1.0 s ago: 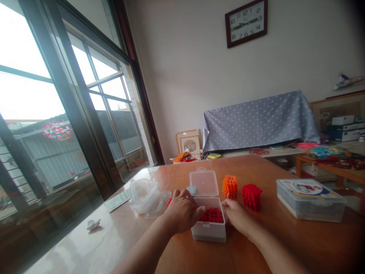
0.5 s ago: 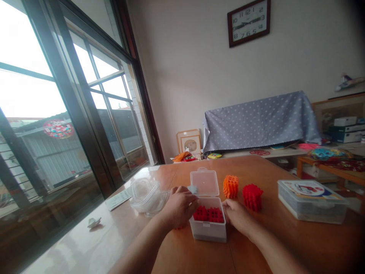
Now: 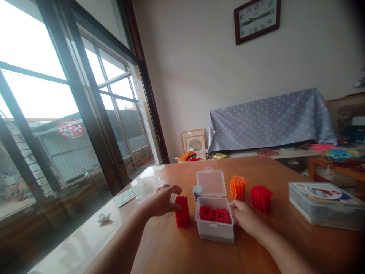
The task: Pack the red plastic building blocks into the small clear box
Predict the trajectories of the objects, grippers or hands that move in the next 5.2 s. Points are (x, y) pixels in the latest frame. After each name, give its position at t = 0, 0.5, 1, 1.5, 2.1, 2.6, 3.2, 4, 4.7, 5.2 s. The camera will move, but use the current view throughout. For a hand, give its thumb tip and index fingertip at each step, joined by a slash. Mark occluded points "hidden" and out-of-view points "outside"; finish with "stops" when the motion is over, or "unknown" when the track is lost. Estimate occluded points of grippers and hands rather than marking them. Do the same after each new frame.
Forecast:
red lattice building block: (181, 200) (188, 197) (215, 208) (211, 209) (207, 211) (207, 211) hidden hidden hidden hidden
red lattice building block: hidden hidden hidden hidden hidden (181, 201) (205, 206) (205, 208) stops
left hand: (175, 208)/(182, 195) (187, 204)/(190, 193) (220, 221)/(219, 212) (219, 215)/(225, 221) (190, 196)/(196, 192) (179, 209)/(183, 197) (207, 216)/(209, 205) (209, 211)/(203, 222) (179, 202)/(185, 192) (178, 206)/(182, 196)

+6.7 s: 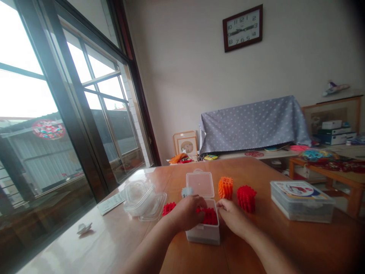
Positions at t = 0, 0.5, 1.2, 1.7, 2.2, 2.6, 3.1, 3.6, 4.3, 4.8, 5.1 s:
red lattice building block: hidden hidden (169, 209) (185, 203) (204, 209) hidden hidden hidden hidden hidden hidden
red lattice building block: hidden hidden hidden hidden hidden hidden hidden (170, 210) (170, 210) (180, 204) (193, 209)
left hand: (202, 216)/(208, 212) (207, 215)/(208, 223) (165, 218)/(170, 203) (181, 212)/(185, 201) (208, 220)/(208, 213) (208, 218)/(210, 223) (188, 203)/(194, 202) (166, 219)/(172, 204) (167, 219)/(171, 204) (177, 213)/(183, 203) (195, 220)/(198, 209)

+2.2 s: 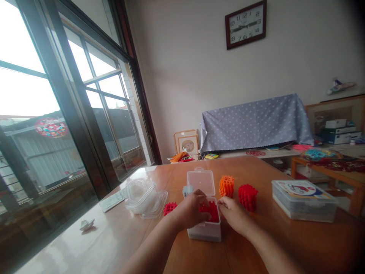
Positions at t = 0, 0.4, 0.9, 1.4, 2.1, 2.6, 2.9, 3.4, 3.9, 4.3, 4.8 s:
red lattice building block: hidden hidden hidden (171, 208) (171, 208) (181, 202) (194, 207) (195, 208) stops
left hand: (209, 218)/(209, 211) (209, 215)/(211, 221) (189, 201)/(195, 200) (168, 217)/(173, 201) (168, 217)/(173, 201) (178, 211)/(185, 201) (196, 217)/(199, 207) (193, 214)/(193, 221) (169, 191)/(173, 192) (156, 190)/(159, 192) (161, 192)/(167, 198)
right hand: (218, 205)/(217, 209) (218, 204)/(217, 209) (218, 205)/(217, 208) (219, 207)/(218, 211) (218, 207)/(217, 211) (219, 208)/(217, 210) (218, 206)/(217, 210) (219, 205)/(218, 210) (218, 199)/(219, 206) (217, 199)/(219, 198) (218, 197)/(221, 200)

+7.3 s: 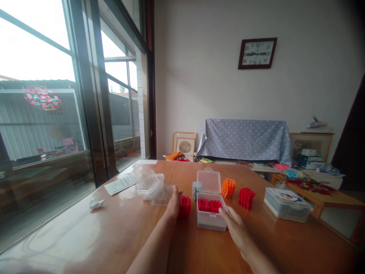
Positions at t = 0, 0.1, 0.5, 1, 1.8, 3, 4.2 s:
stack of red building blocks: (184, 207) (185, 208) (189, 212) (190, 216) (195, 227) stops
red lattice building block: hidden hidden hidden hidden (189, 209) (191, 198) (216, 208)
left hand: (175, 187)/(183, 193) (175, 187)/(183, 193) (177, 190)/(186, 196) (176, 192)/(188, 197) (179, 198)/(184, 199) (190, 207)/(191, 197) (216, 207)/(218, 212)
right hand: (220, 208)/(216, 203) (220, 207)/(216, 203) (219, 210)/(216, 205) (223, 216)/(218, 209) (238, 215)/(228, 215) (241, 217)/(239, 220) (243, 216)/(241, 222)

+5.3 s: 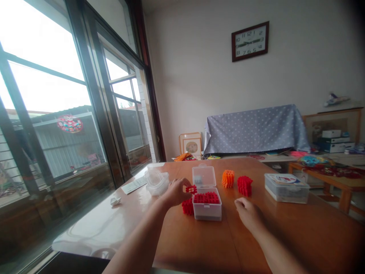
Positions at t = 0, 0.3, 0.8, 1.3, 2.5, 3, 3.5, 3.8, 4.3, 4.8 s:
red lattice building block: (191, 190) (199, 196) (203, 197) (204, 196) hidden hidden hidden hidden hidden hidden
red lattice building block: hidden hidden hidden hidden (191, 189) (209, 194) hidden hidden hidden hidden
red lattice building block: hidden hidden hidden hidden hidden hidden hidden (187, 202) (186, 200) (197, 189)
left hand: (188, 195)/(189, 188) (199, 200)/(201, 195) (201, 198)/(199, 206) (202, 198)/(199, 205) (189, 195)/(191, 188) (208, 199)/(210, 192) (204, 195)/(210, 195) (187, 196)/(190, 190) (183, 207)/(185, 196) (196, 196)/(196, 189)

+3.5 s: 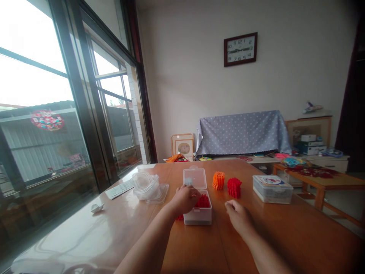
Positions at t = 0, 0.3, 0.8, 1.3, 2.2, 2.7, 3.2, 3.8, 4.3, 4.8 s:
red lattice building block: hidden (177, 206) (176, 205) (188, 193) (193, 200) hidden hidden hidden hidden hidden
red lattice building block: hidden hidden hidden hidden hidden (177, 205) (176, 207) (171, 198) (197, 196) (202, 197)
left hand: (195, 199)/(201, 199) (177, 201)/(181, 194) (172, 212)/(175, 200) (186, 200)/(187, 193) (192, 200)/(192, 208) (173, 192)/(177, 192) (172, 204)/(172, 199) (174, 203)/(171, 195) (198, 200)/(200, 194) (200, 200)/(202, 207)

